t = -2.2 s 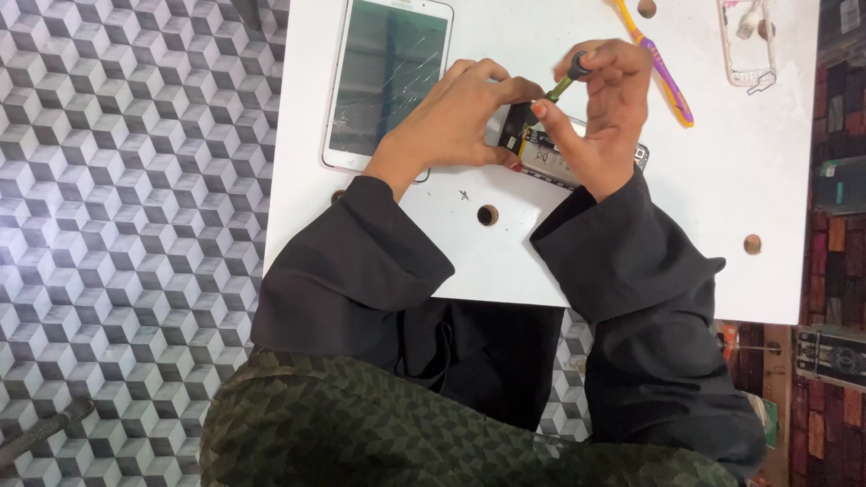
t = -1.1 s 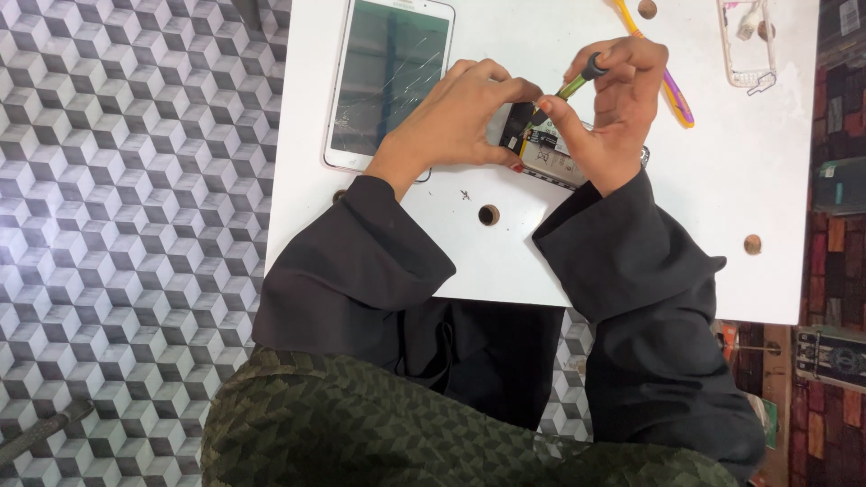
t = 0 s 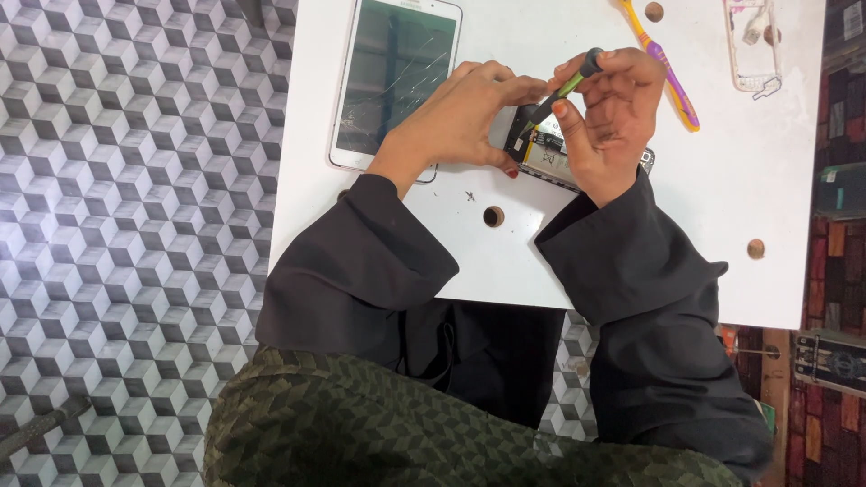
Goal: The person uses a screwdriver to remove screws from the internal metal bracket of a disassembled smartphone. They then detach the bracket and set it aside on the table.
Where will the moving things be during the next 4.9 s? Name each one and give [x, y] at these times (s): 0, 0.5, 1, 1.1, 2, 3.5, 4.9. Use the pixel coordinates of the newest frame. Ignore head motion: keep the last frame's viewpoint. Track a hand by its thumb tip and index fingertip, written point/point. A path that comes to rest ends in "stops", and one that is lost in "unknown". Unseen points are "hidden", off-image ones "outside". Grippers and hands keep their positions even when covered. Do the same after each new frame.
green and black screwdriver: [558, 93] [553, 92] [556, 97] [558, 96] [623, 58] [590, 44] [646, 78]
disassembled smartphone: [564, 152] [562, 154] [564, 154] [564, 153] [573, 151] [568, 145] [558, 125]
left hand: [508, 181]/[543, 86] [511, 182]/[545, 88] [511, 182]/[538, 92] [514, 180]/[540, 95] [518, 177]/[541, 114] [517, 175]/[538, 112] [500, 144]/[512, 86]
right hand: [553, 103]/[602, 71] [543, 105]/[593, 69] [550, 107]/[594, 70] [553, 101]/[603, 68] [608, 49]/[610, 47] [582, 43]/[572, 33] [638, 80]/[647, 65]

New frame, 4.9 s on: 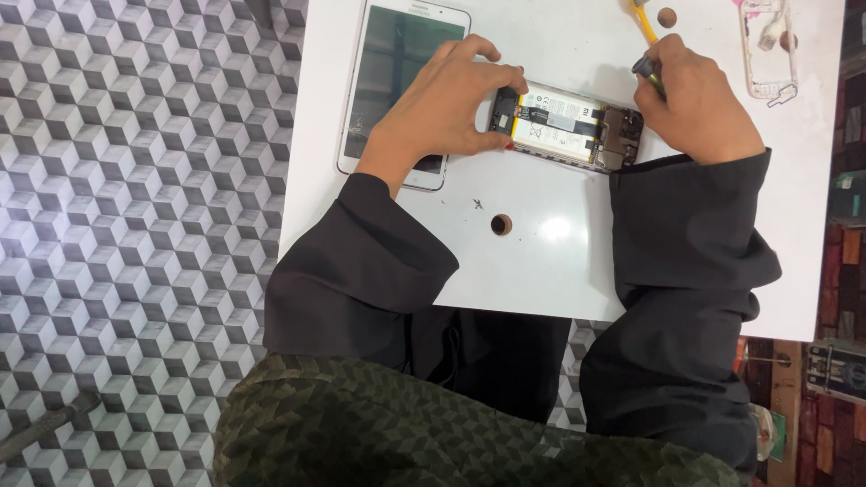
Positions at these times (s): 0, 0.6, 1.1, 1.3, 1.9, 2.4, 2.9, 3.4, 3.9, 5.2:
green and black screwdriver: [656, 81] [679, 102] [680, 111] [674, 111] [676, 109] [686, 86] [653, 35] [565, 97] [553, 105] [555, 103]
left hand: [506, 147]/[519, 89] [507, 148]/[515, 93] [506, 153]/[520, 90] [509, 151]/[520, 91] [522, 148]/[527, 93] [526, 143]/[528, 91] [526, 142]/[525, 97] [502, 155]/[541, 68] [513, 187]/[536, 100] [515, 183]/[537, 100]
right hand: [648, 83]/[657, 68] [658, 104]/[672, 97] [660, 113]/[672, 102] [658, 115]/[674, 104] [657, 115]/[669, 101] [685, 92]/[682, 71] [643, 57]/[632, 51] [593, 90]/[580, 112] [545, 99]/[553, 77] [536, 114]/[585, 84]

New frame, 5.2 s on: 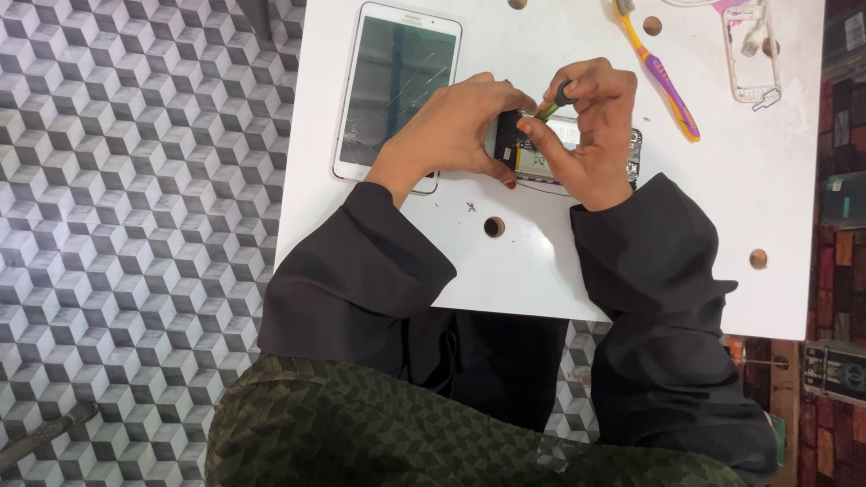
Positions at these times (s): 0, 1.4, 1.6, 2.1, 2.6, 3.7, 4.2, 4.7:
green and black screwdriver: [545, 112] [545, 91] [559, 61] [563, 59] [549, 124] [544, 128] stops
left hand: [509, 190]/[528, 109] [508, 186]/[544, 46] [515, 187]/[532, 27] [511, 185]/[532, 25] [509, 189]/[533, 30] [510, 190]/[537, 32] stops
right hand: [527, 123]/[573, 93] [548, 114]/[538, 103] [551, 96]/[546, 69] [557, 95]/[555, 61] [552, 113]/[544, 117] [533, 123]/[542, 115] [528, 123]/[537, 119] [523, 127]/[537, 120]

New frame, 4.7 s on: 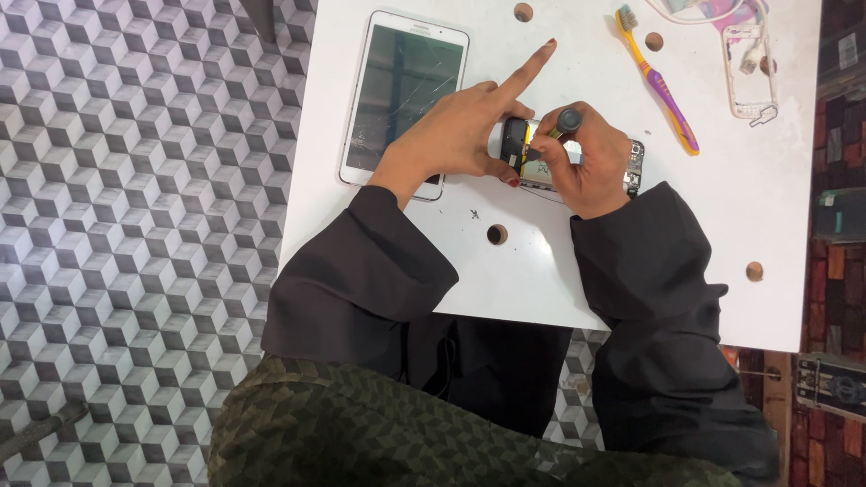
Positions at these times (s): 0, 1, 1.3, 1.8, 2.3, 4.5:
green and black screwdriver: [549, 137] [556, 122] [555, 124] [562, 121] [628, 91] outside
left hand: [510, 186]/[550, 48] [513, 187]/[553, 57] [511, 188]/[553, 59] [518, 178]/[550, 63] [523, 145]/[536, 104] [521, 188]/[546, 114]
right hand: [531, 134]/[545, 128] [549, 122]/[564, 78] [545, 128]/[566, 91] [567, 114]/[580, 76] [614, 78]/[610, 74] outside

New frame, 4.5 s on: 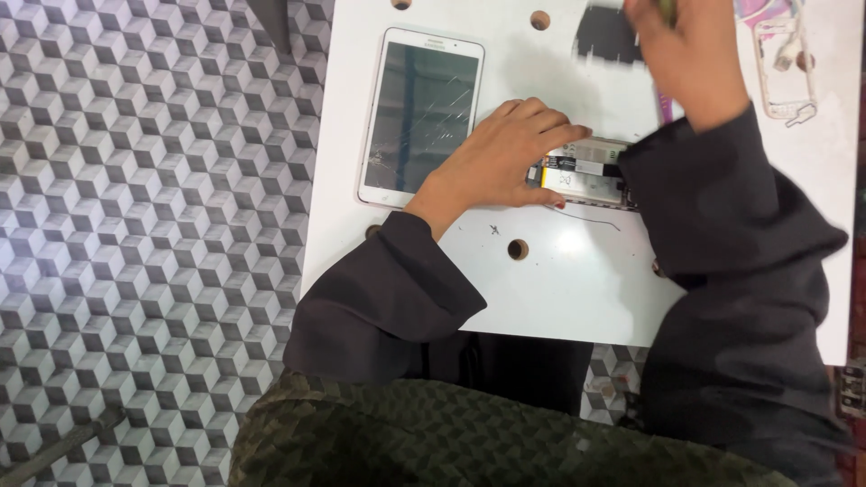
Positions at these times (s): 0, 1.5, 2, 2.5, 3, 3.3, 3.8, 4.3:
green and black screwdriver: [666, 11] [706, 111] [616, 170] [606, 171] [564, 203] [559, 206] [646, 144] [740, 84]
disassembled smartphone: [593, 170] [580, 168] [568, 160] [574, 176] [571, 186] [581, 185] [573, 189] [577, 203]
black bracket cover plate: [609, 34] [608, 109] stops
left hand: [557, 208]/[584, 134] [510, 143]/[569, 89] [484, 119]/[493, 131] [500, 155]/[501, 163] [508, 152]/[506, 157] [513, 155]/[514, 161] [515, 225]/[513, 206] [529, 248]/[515, 226]
right hand: [638, 7]/outside [671, 126]/[685, 118] [574, 183]/[578, 154] [565, 186]/[584, 174] [569, 198]/[529, 195] [563, 203]/[535, 199] [633, 144]/[617, 139] [741, 66]/[728, 74]

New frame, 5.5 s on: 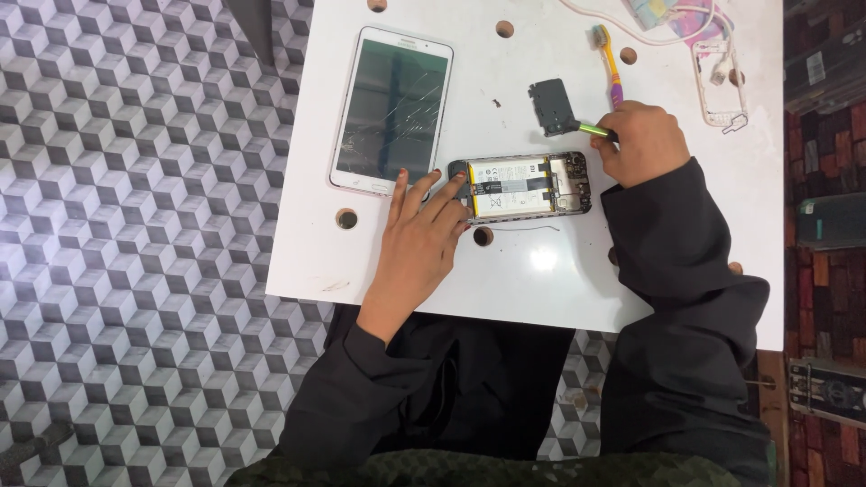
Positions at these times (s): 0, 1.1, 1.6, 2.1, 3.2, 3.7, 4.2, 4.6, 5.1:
green and black screwdriver: [597, 131] [482, 207] [467, 203] [469, 205] [483, 174] [481, 179] [514, 117] [488, 162] [482, 171]
left hand: [465, 223]/[461, 218] [455, 215]/[450, 187] [448, 214]/[442, 190] [449, 215]/[449, 194] [466, 213]/[460, 180] [465, 214]/[455, 190] [466, 216]/[460, 183] stops
right hand: [596, 141]/[601, 135] [472, 221]/[466, 209] [460, 212]/[451, 201] [462, 216]/[452, 203] [479, 185]/[477, 167] [476, 188]/[473, 170] [521, 137]/[509, 92] [474, 173]/[478, 159] [473, 184]/[476, 166]

